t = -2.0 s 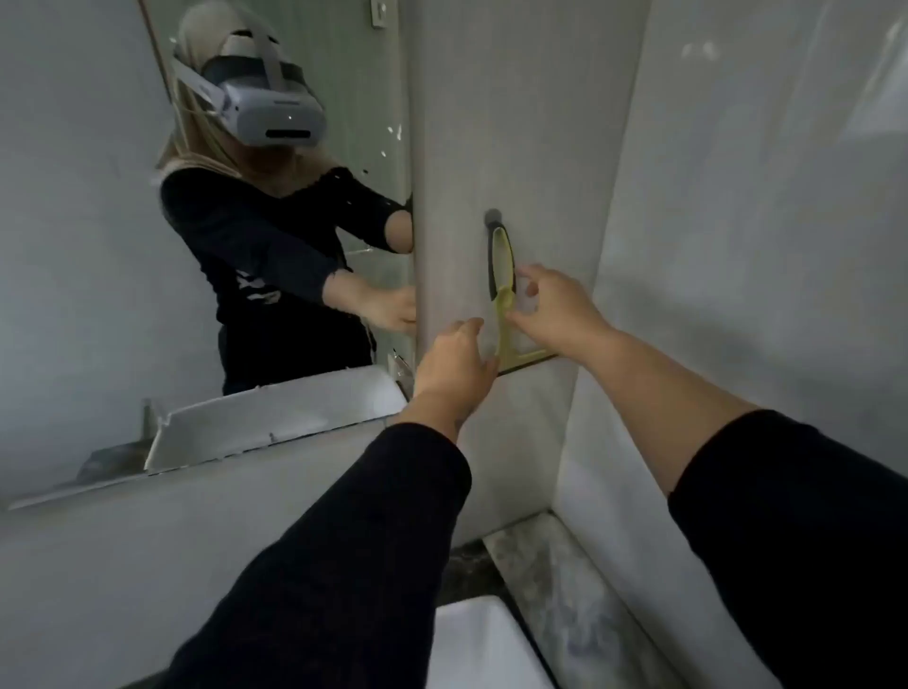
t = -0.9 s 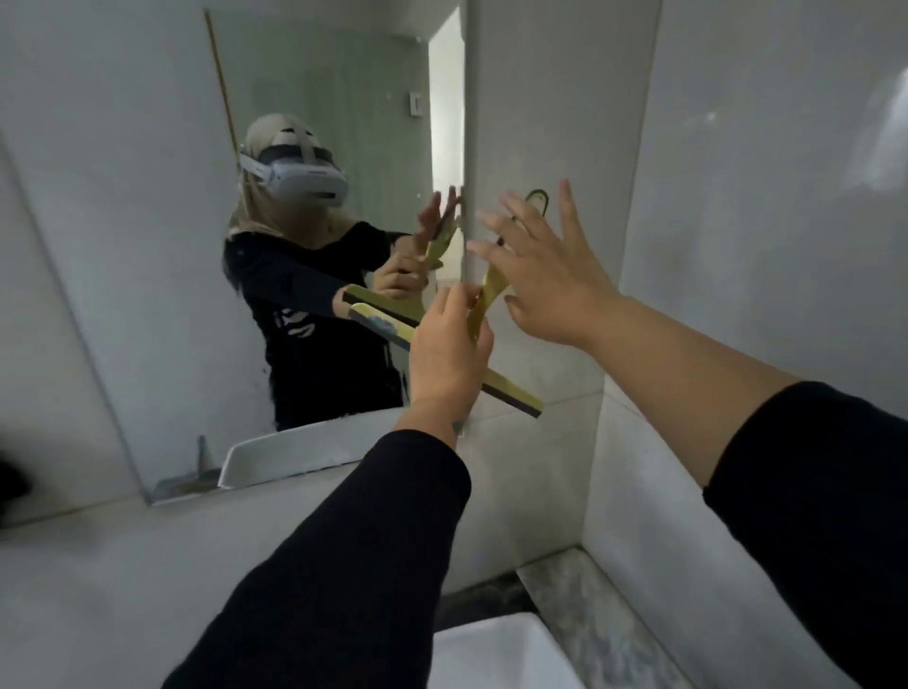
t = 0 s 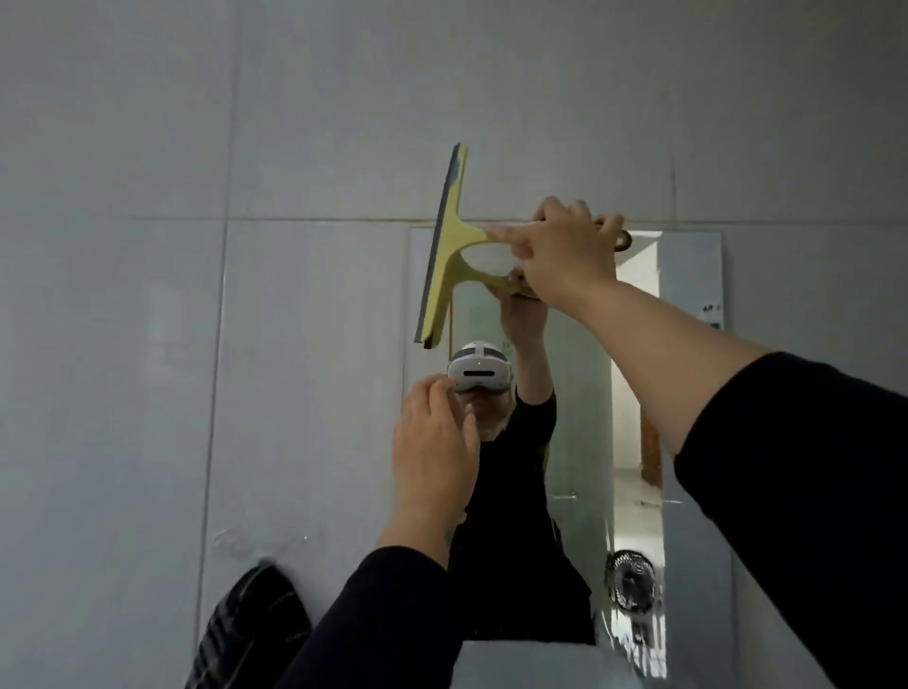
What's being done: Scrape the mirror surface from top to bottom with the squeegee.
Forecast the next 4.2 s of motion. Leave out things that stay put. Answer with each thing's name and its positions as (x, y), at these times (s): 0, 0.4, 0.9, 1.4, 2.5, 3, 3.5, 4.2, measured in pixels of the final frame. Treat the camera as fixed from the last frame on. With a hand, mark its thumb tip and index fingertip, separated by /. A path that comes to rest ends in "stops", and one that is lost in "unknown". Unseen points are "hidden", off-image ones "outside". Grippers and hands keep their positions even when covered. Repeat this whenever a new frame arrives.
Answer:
yellow squeegee: (475, 234) (440, 234) (511, 243) (644, 249) (509, 343) (511, 372) (641, 373) (648, 441)
left hand: (473, 408)/(455, 377) (485, 413)/(435, 349) (480, 411)/(433, 348) (481, 415)/(432, 350) (443, 416)/(382, 359) (457, 433)/(406, 375) (477, 455)/(438, 393) (486, 445)/(441, 394)
right hand: (530, 236)/(483, 216) (484, 235)/(444, 212) (557, 243)/(519, 219) (692, 276)/(658, 238) (503, 376)/(516, 332) (548, 403)/(508, 363) (674, 407)/(636, 364) (642, 479)/(646, 432)

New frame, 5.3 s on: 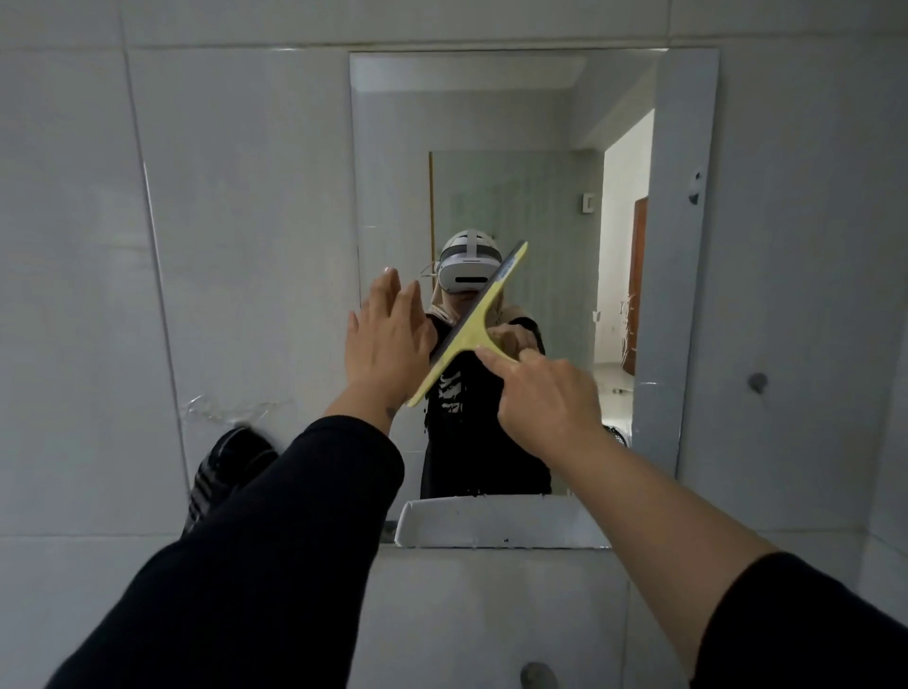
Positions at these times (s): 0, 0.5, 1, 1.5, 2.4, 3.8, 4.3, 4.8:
yellow squeegee: (481, 345) (577, 341) (636, 375) (563, 416) (431, 445) (577, 499) (435, 527) (468, 513)
left hand: (422, 322)/(410, 278) (458, 355)/(446, 301) (461, 358)/(446, 303) (410, 356)/(387, 299) (395, 361)/(355, 305) (434, 422)/(436, 356) (420, 428)/(433, 360) (414, 428)/(433, 358)
right hand: (512, 376)/(472, 328) (609, 374)/(569, 333) (645, 418)/(630, 372) (559, 459)/(561, 410) (459, 489)/(432, 433) (583, 526)/(574, 497) (470, 558)/(432, 514) (508, 538)/(465, 498)

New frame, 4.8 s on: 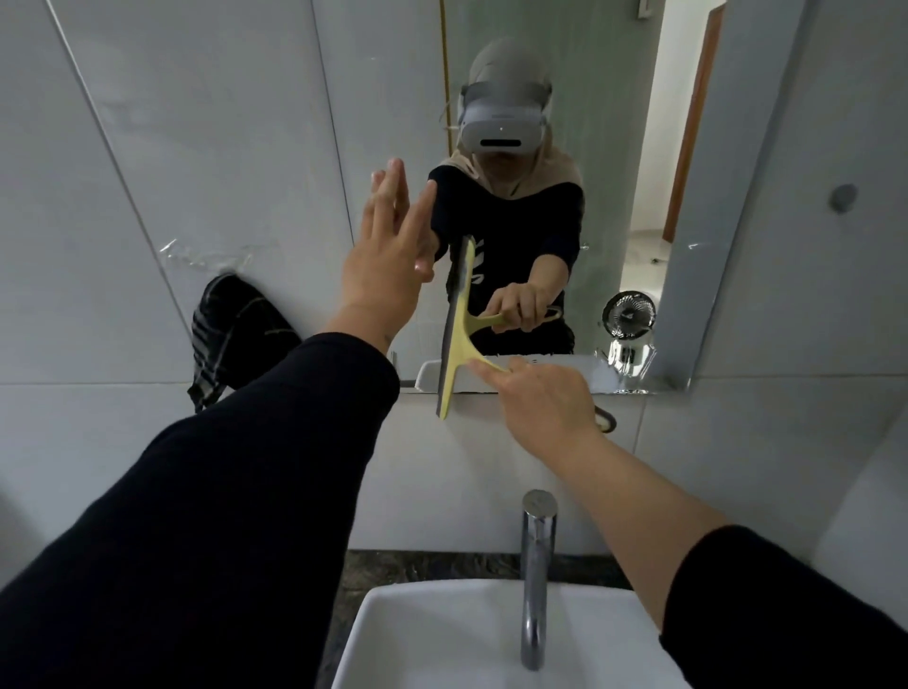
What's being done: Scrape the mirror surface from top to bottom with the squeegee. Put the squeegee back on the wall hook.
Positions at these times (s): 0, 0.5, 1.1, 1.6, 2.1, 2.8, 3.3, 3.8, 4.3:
yellow squeegee: (471, 355) (594, 333) (625, 391) (553, 407) (550, 432) (634, 456) (746, 369) (834, 330) (816, 317)
left hand: (412, 269)/(427, 181) (469, 283)/(479, 207) (478, 293)/(488, 211) (455, 313)/(462, 241) (484, 397)/(489, 328) (591, 475)/(616, 431) (691, 424)/(734, 351) (777, 386)/(855, 289) (781, 381)/(814, 292)
right hand: (514, 379)/(468, 341) (626, 359)/(591, 321) (629, 427)/(622, 388) (549, 439)/(551, 407) (552, 458)/(547, 423) (649, 468)/(658, 441) (768, 295)/(826, 179) (848, 234)/outside (811, 246)/(850, 206)

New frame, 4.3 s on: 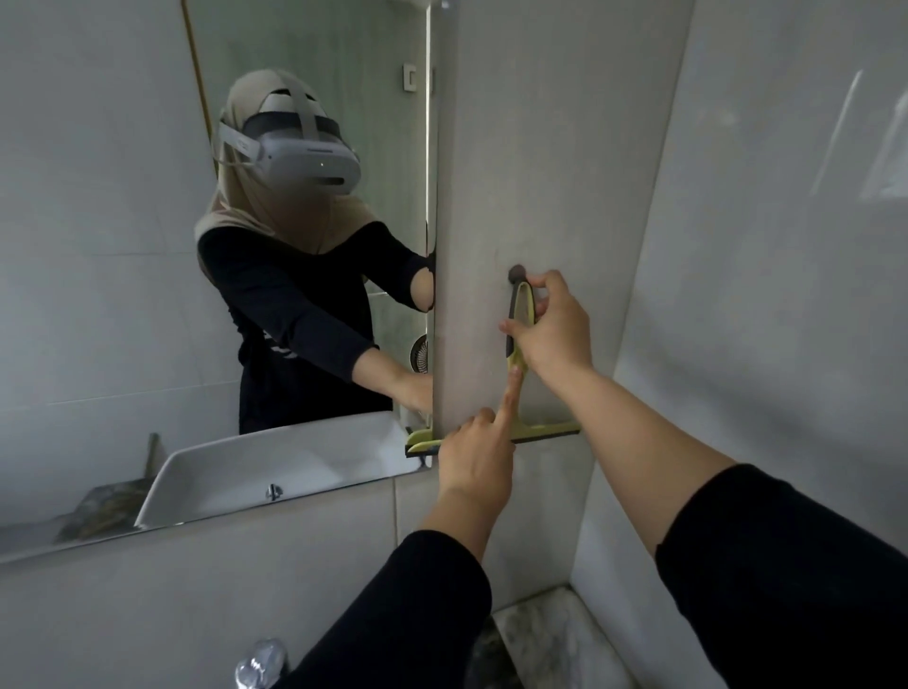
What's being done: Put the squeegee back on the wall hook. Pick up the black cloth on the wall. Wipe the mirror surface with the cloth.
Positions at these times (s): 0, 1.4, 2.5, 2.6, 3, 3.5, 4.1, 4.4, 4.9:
left hand: (502, 445)/(509, 361) outside outside outside outside outside outside outside outside
right hand: (501, 318)/(524, 282) outside outside outside unknown

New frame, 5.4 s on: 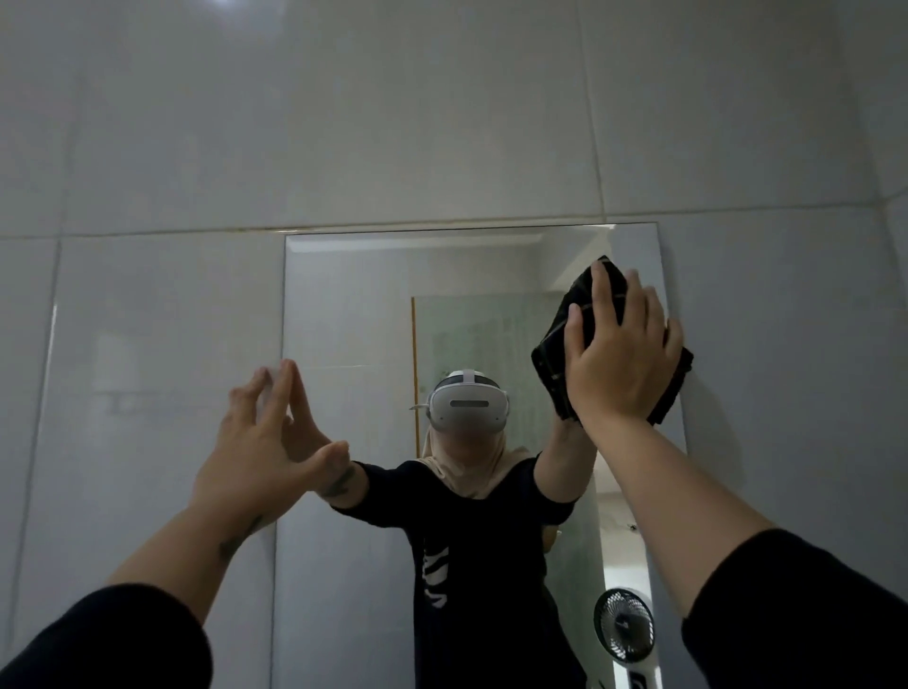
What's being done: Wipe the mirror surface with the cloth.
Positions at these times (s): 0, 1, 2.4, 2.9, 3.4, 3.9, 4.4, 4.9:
black plaid cloth: (607, 345) (323, 409) (661, 520) (495, 516) (334, 559) (445, 644) (648, 649) outside
left hand: (348, 445)/(281, 359) (304, 533)/(266, 460) (290, 548)/(263, 461) (306, 538)/(268, 457) (284, 663)/(215, 588) outside/(259, 609) outside/(265, 602) outside/(270, 605)
right hand: (582, 307)/(603, 270) (260, 413)/(253, 359) (642, 488)/(669, 441) (436, 496)/(443, 433) (270, 569)/(258, 499) (382, 649)/(372, 571) (596, 620)/(616, 550) outside/(558, 628)

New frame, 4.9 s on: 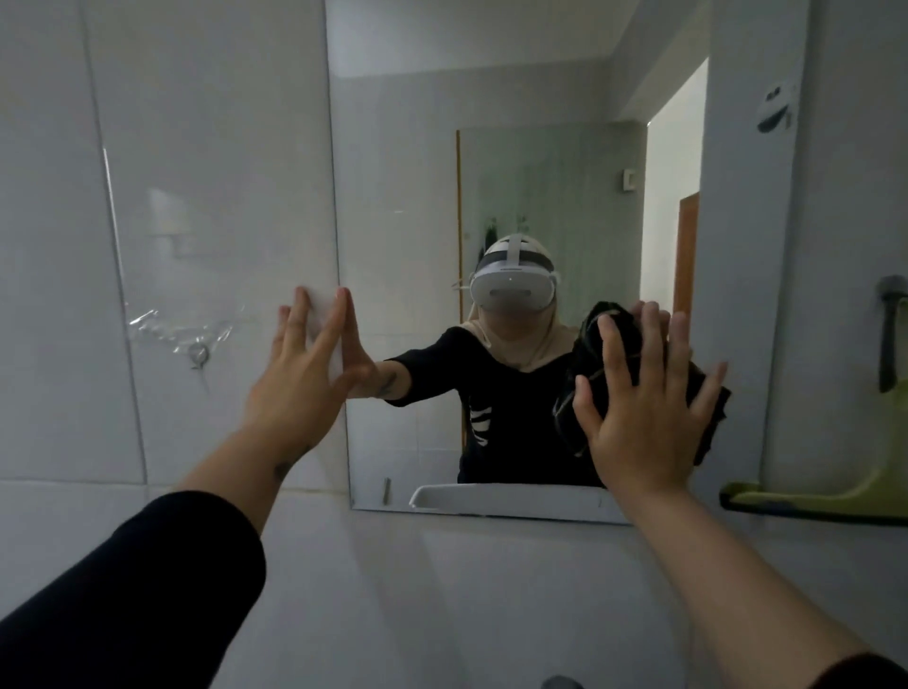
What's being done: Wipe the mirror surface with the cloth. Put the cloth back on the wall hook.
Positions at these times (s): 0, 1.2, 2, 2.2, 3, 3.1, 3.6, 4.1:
black plaid cloth: (645, 395) (574, 456) (701, 541) (630, 530) (271, 492) (223, 479) (167, 418) (199, 434)
left hand: (356, 366)/(335, 281) (431, 506)/(397, 410) (446, 506)/(425, 424) (432, 509)/(414, 430) (204, 492)/(212, 439) (171, 454)/(180, 403) (100, 366)/(142, 357) (154, 399)/(183, 374)
right hand: (585, 373)/(613, 313) (511, 458)/(499, 394) (643, 530)/(642, 475) (575, 520)/(556, 476) (240, 481)/(195, 437) (187, 461)/(148, 406) (184, 385)/(193, 347) (184, 397)/(205, 353)

